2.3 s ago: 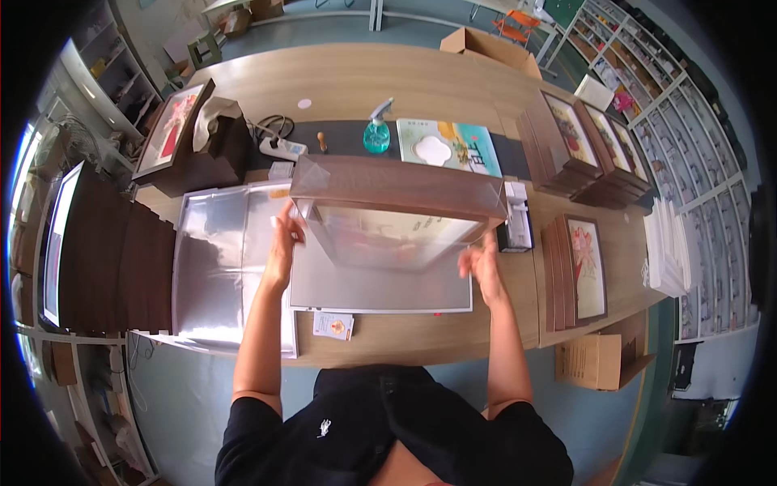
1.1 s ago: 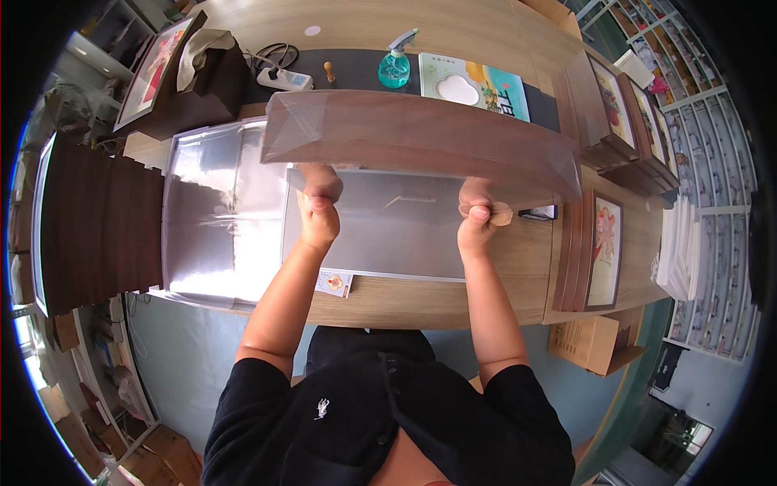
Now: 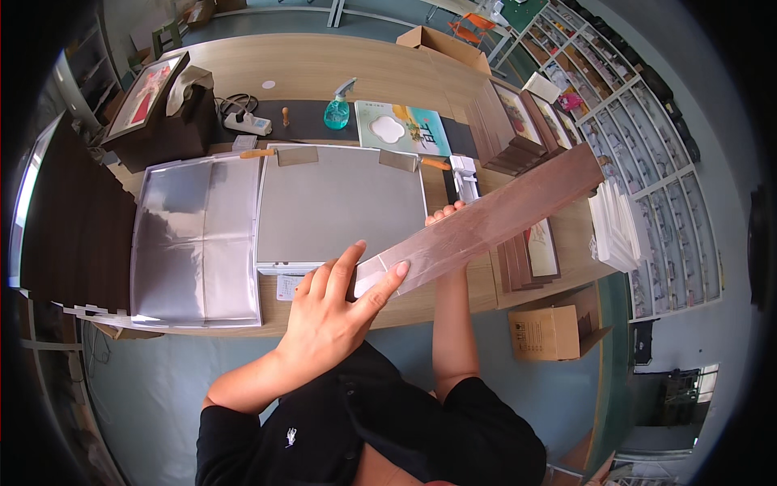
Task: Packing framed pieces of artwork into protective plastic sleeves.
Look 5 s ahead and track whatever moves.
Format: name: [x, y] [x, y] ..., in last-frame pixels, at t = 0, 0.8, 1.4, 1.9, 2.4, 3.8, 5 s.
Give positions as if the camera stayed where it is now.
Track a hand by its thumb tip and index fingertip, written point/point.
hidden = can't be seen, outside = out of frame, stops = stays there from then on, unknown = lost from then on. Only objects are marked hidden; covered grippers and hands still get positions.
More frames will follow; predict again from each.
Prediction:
plastic-wrapped framed kite artwork: [476, 227] [358, 259] [358, 253] [414, 248] [453, 295] [554, 246] [536, 228]
left hand: [368, 302]/[400, 264] [342, 297]/[363, 293] [342, 294]/[366, 294] [340, 306]/[331, 276] [377, 290]/[384, 292] [535, 265]/[519, 248] [520, 266]/[498, 249]
right hand: [485, 225]/[462, 200] [364, 220]/[372, 178] [360, 211]/[372, 168] [491, 242]/[482, 228] [470, 241]/[441, 222] [568, 251]/[557, 253] [551, 228]/[548, 234]

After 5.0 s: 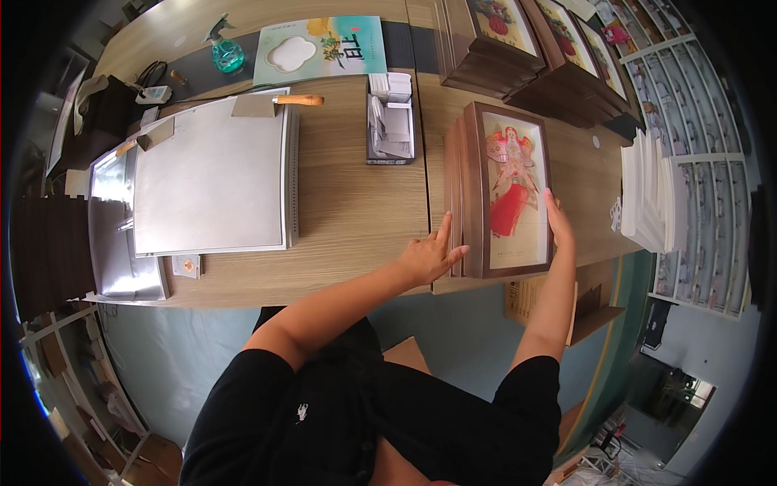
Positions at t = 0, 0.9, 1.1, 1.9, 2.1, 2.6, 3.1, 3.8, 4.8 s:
plastic-wrapped framed kite artwork: [510, 190] [494, 188] stops
brown framed kite artwork: hidden hidden hidden hidden hidden hidden [50, 255] [86, 252] [96, 236]
left hand: [465, 249]/[443, 213] [52, 308]/[40, 305] unknown
right hand: [547, 188]/[547, 192] [90, 186]/[113, 117] [36, 213]/[45, 208] unknown

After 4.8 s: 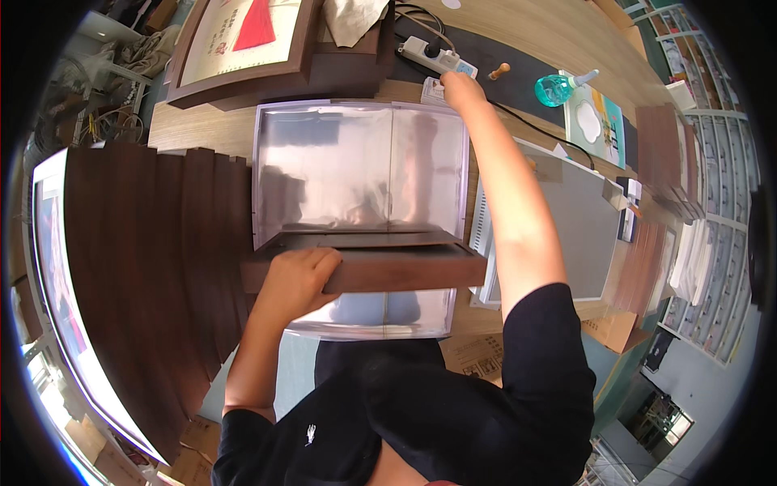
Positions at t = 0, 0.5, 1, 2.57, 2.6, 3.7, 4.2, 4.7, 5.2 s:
brown framed kite artwork: [367, 261] [365, 259] [365, 259] [364, 257] [364, 256] [367, 223] stops
clear plastic wrapping sheet: [362, 207] [362, 207] [362, 207] [362, 207] [362, 207] [359, 240] [357, 237] [359, 237] [359, 246]
small white paper label: [435, 91] [435, 91] [453, 76] [450, 257] [454, 258] [390, 319] [392, 306] [401, 301] [407, 302]
left hand: [333, 289]/[336, 259] [331, 286]/[335, 253] [331, 280]/[334, 247] [328, 274]/[332, 244] [327, 271]/[331, 241] [362, 288]/[375, 274] [353, 311]/[349, 307] [359, 319]/[347, 303] [366, 308]/[365, 293]
right hand: [449, 85]/[443, 85] [442, 100]/[441, 82] [455, 86]/[454, 77] [428, 258]/[423, 247] [432, 258]/[428, 244] [388, 323]/[398, 322] [389, 311]/[407, 309] [397, 308]/[405, 304] [404, 299]/[404, 297]

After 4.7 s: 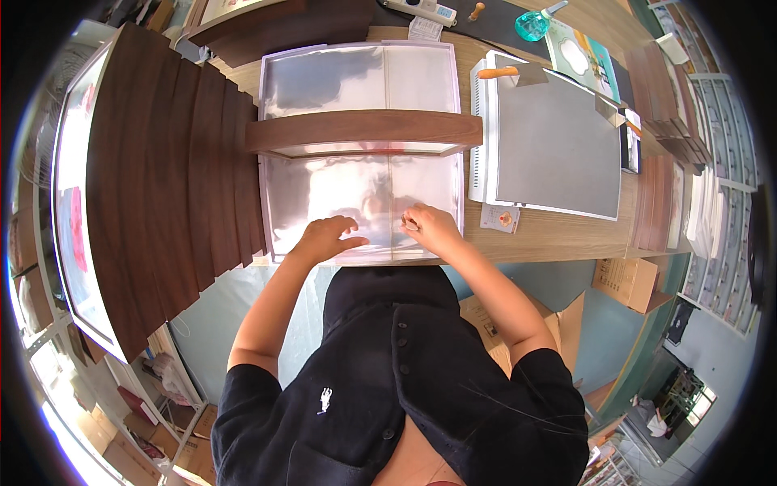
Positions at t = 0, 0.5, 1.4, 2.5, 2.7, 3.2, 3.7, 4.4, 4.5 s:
brown framed kite artwork: [365, 132] [365, 132] [361, 129] [367, 139] [367, 137] [367, 136] [362, 149] stops
clear plastic wrapping sheet: [364, 173] [363, 173] [361, 158] [364, 154] [362, 150] stops
small white paper label: [408, 224] [411, 211] [481, 161] [500, 138] [502, 135] [500, 135] [400, 61] [407, 61] [406, 61]
left hand: [365, 243]/[353, 231] [369, 221]/[368, 204] [262, 154]/[262, 150] [209, 147]/[228, 153] [216, 141]/[213, 138] [395, 174]/[388, 125] [388, 178]/[391, 140] [370, 152]/[395, 133] [371, 152]/[394, 132]
right hand: [403, 229]/[411, 224] [408, 206]/[407, 202] [464, 145]/[470, 144] [471, 135]/[476, 139] [471, 133]/[476, 138] [471, 130]/[478, 130] [404, 67]/[399, 61] [410, 67]/[405, 61] [413, 68]/[407, 64]

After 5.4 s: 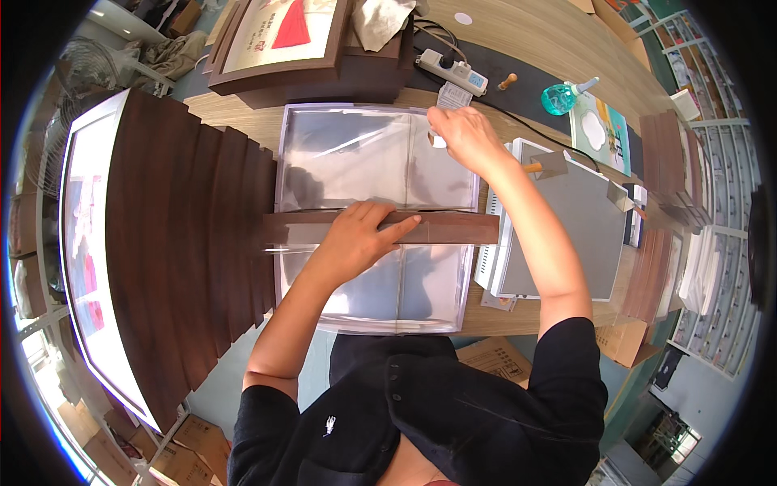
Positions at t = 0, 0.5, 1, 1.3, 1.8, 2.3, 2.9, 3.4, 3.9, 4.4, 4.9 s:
brown framed kite artwork: [380, 228] [376, 218] [381, 213] [377, 214] [372, 215] [373, 212] [372, 214] [373, 214] [374, 215] [374, 212] [380, 214]
clear plastic wrapping sheet: [376, 194] [378, 216] [384, 213] [377, 214] [372, 215] [373, 213] [372, 216] [373, 215] [374, 216] [374, 213] [380, 216]
small white paper label: [438, 141] [450, 236] [461, 233] [465, 231] [462, 235] [453, 238] [445, 231] [458, 223] [457, 217] [455, 215] [474, 236]
left hand: [393, 247]/[417, 217] [385, 235]/[410, 178] [367, 216]/[361, 187] [308, 202]/[307, 196] [263, 225]/[267, 206] [360, 237]/[363, 209] [360, 235]/[365, 207] [355, 234]/[360, 208] [287, 236]/[287, 233] [387, 221]/[385, 192] [392, 215]/[394, 194]
right hand: [443, 128]/[444, 123] [445, 218]/[444, 207] [446, 230]/[443, 198] [447, 229]/[446, 198] [446, 230]/[444, 199] [443, 228]/[443, 205] [444, 224]/[450, 223] [445, 216]/[451, 217] [439, 217]/[452, 214] [437, 218]/[451, 213] [470, 230]/[473, 225]

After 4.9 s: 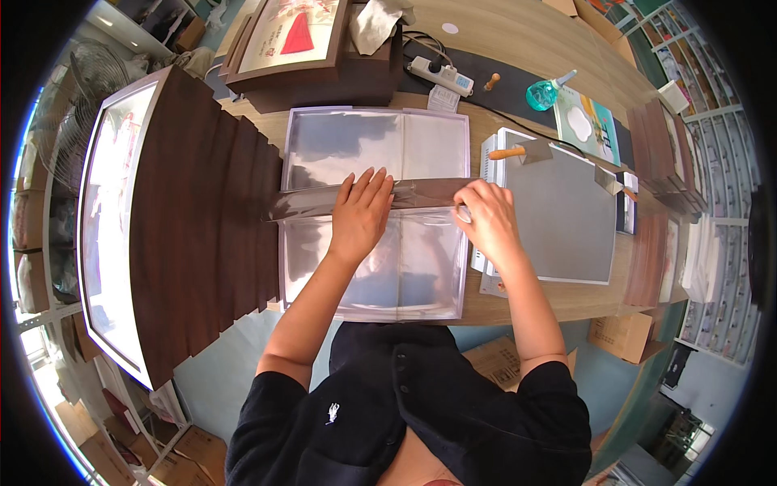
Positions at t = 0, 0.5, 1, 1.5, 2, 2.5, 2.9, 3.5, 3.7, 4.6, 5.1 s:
small white paper label: [464, 214] [509, 199] [444, 217] [443, 217] [498, 191] [509, 186] [512, 181] [436, 210] [436, 208] hidden hidden
left hand: [388, 198]/[389, 178] [385, 198]/[386, 180] [388, 198]/[391, 182] [389, 197]/[391, 184] [387, 196]/[389, 185] [393, 201]/[395, 187] [395, 197]/[399, 184] [390, 194]/[392, 181] [381, 192]/[380, 174] [367, 193]/[368, 186] [369, 194]/[370, 188]
right hand: [460, 209]/[462, 203] [494, 187]/[498, 179] [437, 200]/[434, 181] [440, 204]/[435, 180] [501, 185]/[499, 182] [490, 176]/[496, 192] [495, 172]/[495, 184] [427, 192]/[426, 177] [428, 192]/[427, 177] [474, 179]/[474, 188] [475, 180]/[476, 191]

